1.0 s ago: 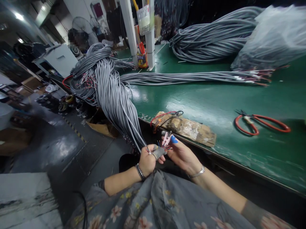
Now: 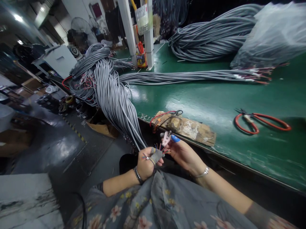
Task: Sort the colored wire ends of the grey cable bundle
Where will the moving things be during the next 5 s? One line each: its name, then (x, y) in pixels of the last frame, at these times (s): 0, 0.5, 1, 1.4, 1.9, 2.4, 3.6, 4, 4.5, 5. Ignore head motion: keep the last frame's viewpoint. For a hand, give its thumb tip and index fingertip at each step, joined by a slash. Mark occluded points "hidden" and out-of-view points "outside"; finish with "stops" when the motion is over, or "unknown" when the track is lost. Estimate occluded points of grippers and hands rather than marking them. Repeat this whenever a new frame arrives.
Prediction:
left hand: (163, 151)/(162, 157) (162, 148)/(163, 154) (163, 147)/(162, 155) (163, 151)/(161, 159) (167, 163)/(163, 165) (162, 152)/(160, 161) (155, 150)/(155, 156) (157, 151)/(156, 157) (156, 148)/(154, 156) (164, 148)/(162, 155)
right hand: (171, 136)/(165, 137) (171, 136)/(169, 143) (170, 133)/(162, 136) (175, 136)/(161, 143) (159, 157)/(163, 158) (161, 153)/(162, 152) (162, 149)/(161, 151) (156, 150)/(158, 152) (166, 143)/(163, 146) (173, 134)/(168, 143)

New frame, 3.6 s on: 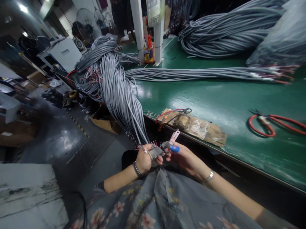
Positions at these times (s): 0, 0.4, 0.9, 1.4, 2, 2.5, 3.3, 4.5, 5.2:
left hand: (161, 147)/(160, 154) (162, 149)/(161, 155) (162, 146)/(159, 153) (171, 146)/(167, 153) (171, 147)/(167, 155) (168, 148)/(167, 152) (170, 148)/(166, 153) (176, 148)/(172, 154) (173, 149)/(168, 156)
right hand: (169, 147)/(167, 149) (162, 147)/(164, 150) (173, 141)/(169, 144) (181, 132)/(174, 141) (183, 130)/(169, 135) (179, 131)/(169, 135) (184, 133)/(169, 140) (178, 133)/(167, 139) (184, 135)/(169, 142)

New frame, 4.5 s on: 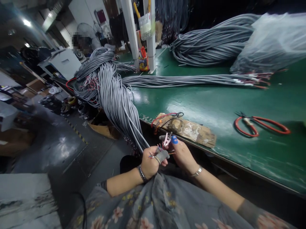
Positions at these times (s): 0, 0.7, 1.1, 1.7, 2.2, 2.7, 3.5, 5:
left hand: (170, 150)/(167, 157) (167, 152)/(164, 159) (164, 155)/(162, 162) (156, 149)/(156, 155) (163, 148)/(164, 153) (166, 148)/(165, 155) (165, 148)/(163, 152) (164, 153)/(161, 161)
right hand: (171, 135)/(163, 142) (178, 138)/(165, 144) (163, 154)/(164, 156) (161, 151)/(162, 154) (172, 135)/(167, 146) (173, 134)/(159, 138) (171, 136)/(164, 140) (162, 152)/(162, 153)

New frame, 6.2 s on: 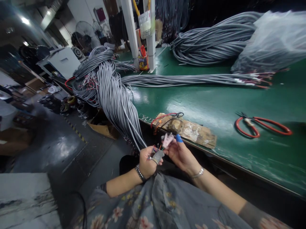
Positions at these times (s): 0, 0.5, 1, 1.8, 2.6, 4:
grey cable bunch with colored wire ends: (141, 142) (142, 142) (142, 142) (138, 142) (140, 152) (133, 149)
left hand: (165, 150)/(162, 155) (170, 150)/(165, 156) (169, 150)/(165, 155) (157, 153)/(154, 151) (161, 168)/(160, 164) (150, 158)/(150, 166)
right hand: (175, 134)/(164, 139) (172, 136)/(168, 143) (171, 135)/(161, 138) (176, 149)/(172, 149) (159, 167)/(160, 167) (150, 162)/(153, 162)

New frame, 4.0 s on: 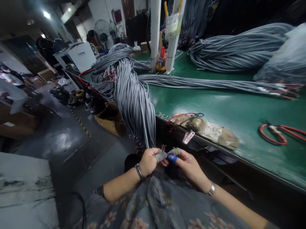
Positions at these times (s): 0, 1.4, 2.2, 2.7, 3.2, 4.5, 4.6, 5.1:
grey cable bunch with colored wire ends: (150, 142) (156, 143) (156, 141) (158, 142) (158, 139) stops
left hand: (170, 151)/(166, 160) (178, 150)/(175, 160) (173, 148)/(170, 154) (176, 152)/(172, 158) (176, 149)/(170, 156) (183, 157)/(173, 163) (182, 156)/(173, 162) (180, 154)/(174, 159)
right hand: (168, 155)/(170, 157) (177, 149)/(176, 152) (178, 155)/(178, 158) (179, 152)/(177, 154) (186, 149)/(182, 149) (179, 150)/(179, 146) (178, 150)/(180, 146) (194, 137)/(187, 142)

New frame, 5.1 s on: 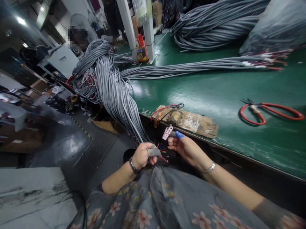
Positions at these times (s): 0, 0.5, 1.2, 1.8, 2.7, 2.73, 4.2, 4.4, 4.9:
left hand: (161, 150)/(158, 155) (165, 145)/(162, 148) (166, 147)/(161, 154) (166, 143)/(162, 149) (164, 141)/(161, 149) (164, 141)/(161, 149) (163, 143)/(160, 150) (160, 143)/(158, 149) (169, 151)/(163, 156)
right hand: (173, 132)/(169, 137) (171, 127)/(164, 132) (169, 127)/(163, 133) (170, 126)/(163, 129) (172, 127)/(163, 133) (172, 127)/(163, 132) (174, 126)/(165, 130) (175, 129)/(164, 137) (161, 147)/(163, 148)

